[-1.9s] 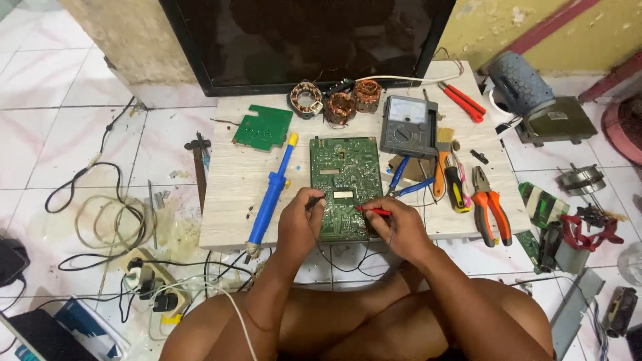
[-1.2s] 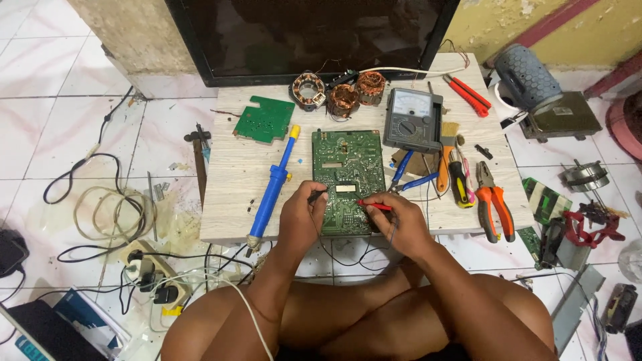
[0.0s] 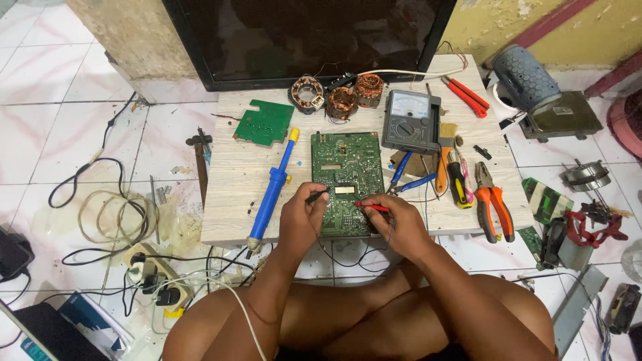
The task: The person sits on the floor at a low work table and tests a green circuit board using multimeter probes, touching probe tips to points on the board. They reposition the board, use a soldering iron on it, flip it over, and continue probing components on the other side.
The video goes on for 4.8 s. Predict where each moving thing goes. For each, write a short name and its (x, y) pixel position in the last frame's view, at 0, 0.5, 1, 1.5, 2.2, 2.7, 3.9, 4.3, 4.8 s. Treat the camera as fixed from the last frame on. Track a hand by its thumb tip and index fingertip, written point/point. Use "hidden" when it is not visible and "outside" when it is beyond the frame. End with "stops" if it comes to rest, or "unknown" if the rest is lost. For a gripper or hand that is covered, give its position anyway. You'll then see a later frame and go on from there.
red multimeter probe: (376, 207) (376, 205) (376, 207) (376, 206) (375, 207) (375, 207) (361, 211) (365, 214) (362, 217)
black multimeter probe: (314, 197) (321, 193) (324, 194) (326, 193) (299, 198) (303, 201) stops
left hand: (326, 196)/(326, 190) (331, 191)/(332, 182) (334, 192)/(336, 180) (334, 191)/(338, 179) (308, 200)/(312, 198) (316, 205)/(318, 202) stops
right hand: (368, 211)/(364, 206) (367, 209)/(364, 203) (366, 211)/(364, 205) (366, 210)/(365, 205) (366, 211)/(364, 204) (367, 210)/(364, 204) (356, 214)/(351, 210) (356, 216)/(354, 214) (354, 220)/(350, 216)

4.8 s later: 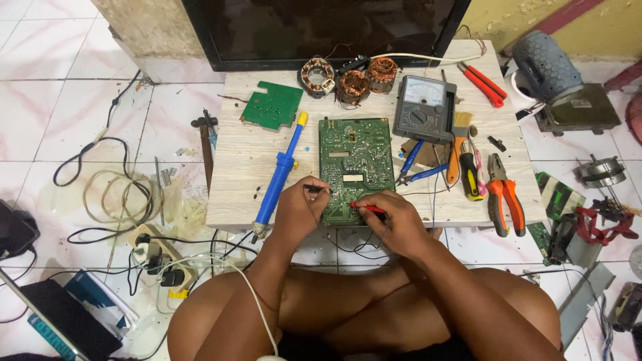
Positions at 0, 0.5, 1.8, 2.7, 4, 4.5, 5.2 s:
red multimeter probe: (371, 208) (367, 204) (363, 204) (371, 206) (370, 206) (412, 182) (392, 197)
black multimeter probe: (314, 189) (314, 189) (318, 197) (317, 192) (319, 192) (320, 190) (303, 179)
left hand: (327, 193)/(328, 191) (326, 193)/(329, 191) (329, 200)/(332, 200) (329, 195)/(332, 194) (331, 195)/(333, 192) (333, 195)/(335, 191) (314, 178)/(316, 172)
right hand: (362, 210)/(359, 206) (360, 206)/(355, 200) (359, 208)/(353, 202) (362, 209)/(359, 204) (362, 210)/(358, 204) (401, 180)/(395, 171) (378, 198)/(370, 191)

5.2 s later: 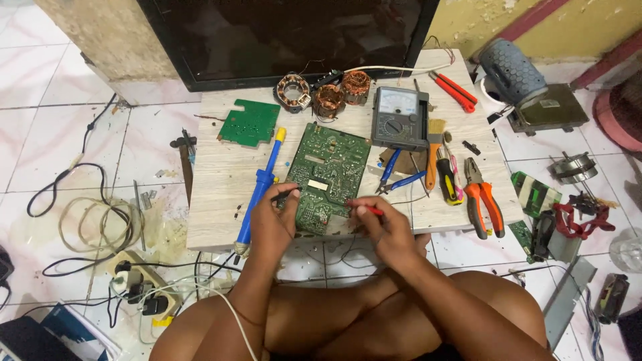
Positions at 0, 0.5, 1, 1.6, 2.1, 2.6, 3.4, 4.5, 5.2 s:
large green circuit board: (325, 180) (323, 181) (318, 180) (319, 183) (333, 185) (328, 197) (333, 178) (332, 179) (335, 171)
red multimeter probe: (371, 209) (364, 216) (383, 175) (383, 170) (402, 186) (402, 195) (368, 287) (364, 259) (364, 259)
black multimeter probe: (284, 196) (281, 196) (282, 213) (278, 206) (282, 193) (293, 213) (324, 228) (359, 275) (359, 275)
blue-handled cutters: (396, 175) (396, 175) (396, 175) (396, 175) (396, 175) (396, 175) (396, 175) (396, 175) (411, 169)
left hand: (294, 194)/(297, 188) (293, 192)/(295, 187) (294, 207)/(296, 201) (291, 198)/(294, 191) (292, 184)/(292, 167) (305, 207)/(304, 191) (342, 230)/(346, 211) (323, 227)/(326, 201) (315, 208)/(314, 189)
right hand: (358, 210)/(350, 204) (350, 218)/(352, 207) (376, 180)/(373, 169) (374, 177)/(375, 161) (388, 184)/(392, 177) (390, 201)/(392, 194) (379, 290)/(353, 292) (439, 183)/(444, 175) (406, 194)/(402, 181)

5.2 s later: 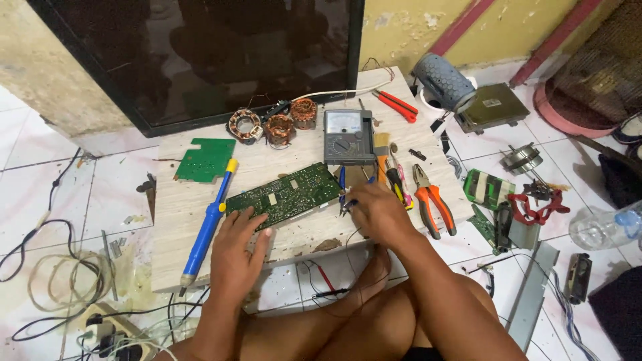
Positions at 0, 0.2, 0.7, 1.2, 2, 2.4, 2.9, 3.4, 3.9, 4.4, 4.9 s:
large green circuit board: (284, 198) (283, 198) (283, 202) (285, 211) (283, 211) (283, 209) stops
blue-handled cutters: (351, 187) (349, 193) (382, 174) (391, 176) stops
small blue electronic component: hidden hidden hidden (334, 182) (334, 182) (334, 182) hidden hidden hidden (313, 234) (313, 246)
left hand: (267, 236)/(265, 218) (268, 236)/(264, 220) (268, 242)/(265, 225) (268, 248)/(269, 232) (258, 238)/(252, 226) (257, 237)/(255, 225) (256, 238)/(252, 227) (258, 239)/(254, 228) (246, 234)/(246, 223) (294, 248)/(296, 237) (297, 253)/(296, 244)
right hand: (355, 209)/(350, 198) (361, 204)/(351, 197) (382, 178)/(379, 170) (414, 170)/(414, 162) (350, 203)/(356, 199) (359, 194)/(362, 191) (340, 191)/(337, 187) (341, 193)/(338, 188) (343, 182)/(345, 182) (310, 242)/(311, 220) (311, 252)/(310, 240)

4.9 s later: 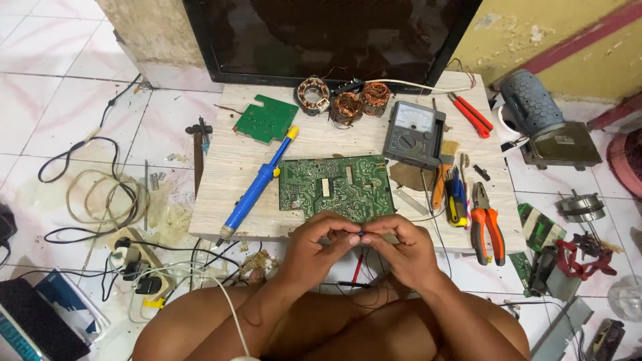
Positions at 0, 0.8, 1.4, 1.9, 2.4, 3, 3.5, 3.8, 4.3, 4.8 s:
left hand: (357, 238)/(357, 229) (354, 236)/(353, 229) (355, 242)/(347, 227) (362, 250)/(357, 234) (355, 247)/(355, 239) (360, 251)/(360, 242) (366, 250)/(364, 241) (364, 249)/(364, 239) (354, 237)/(356, 230) (329, 216)/(333, 213)
right hand: (366, 240)/(367, 228) (362, 243)/(362, 235) (368, 242)/(366, 234) (369, 239)/(364, 233) (371, 243)/(365, 234) (370, 248)/(374, 245) (374, 249)/(376, 245) (372, 247)/(378, 244) (363, 238)/(365, 233) (405, 212)/(404, 210)

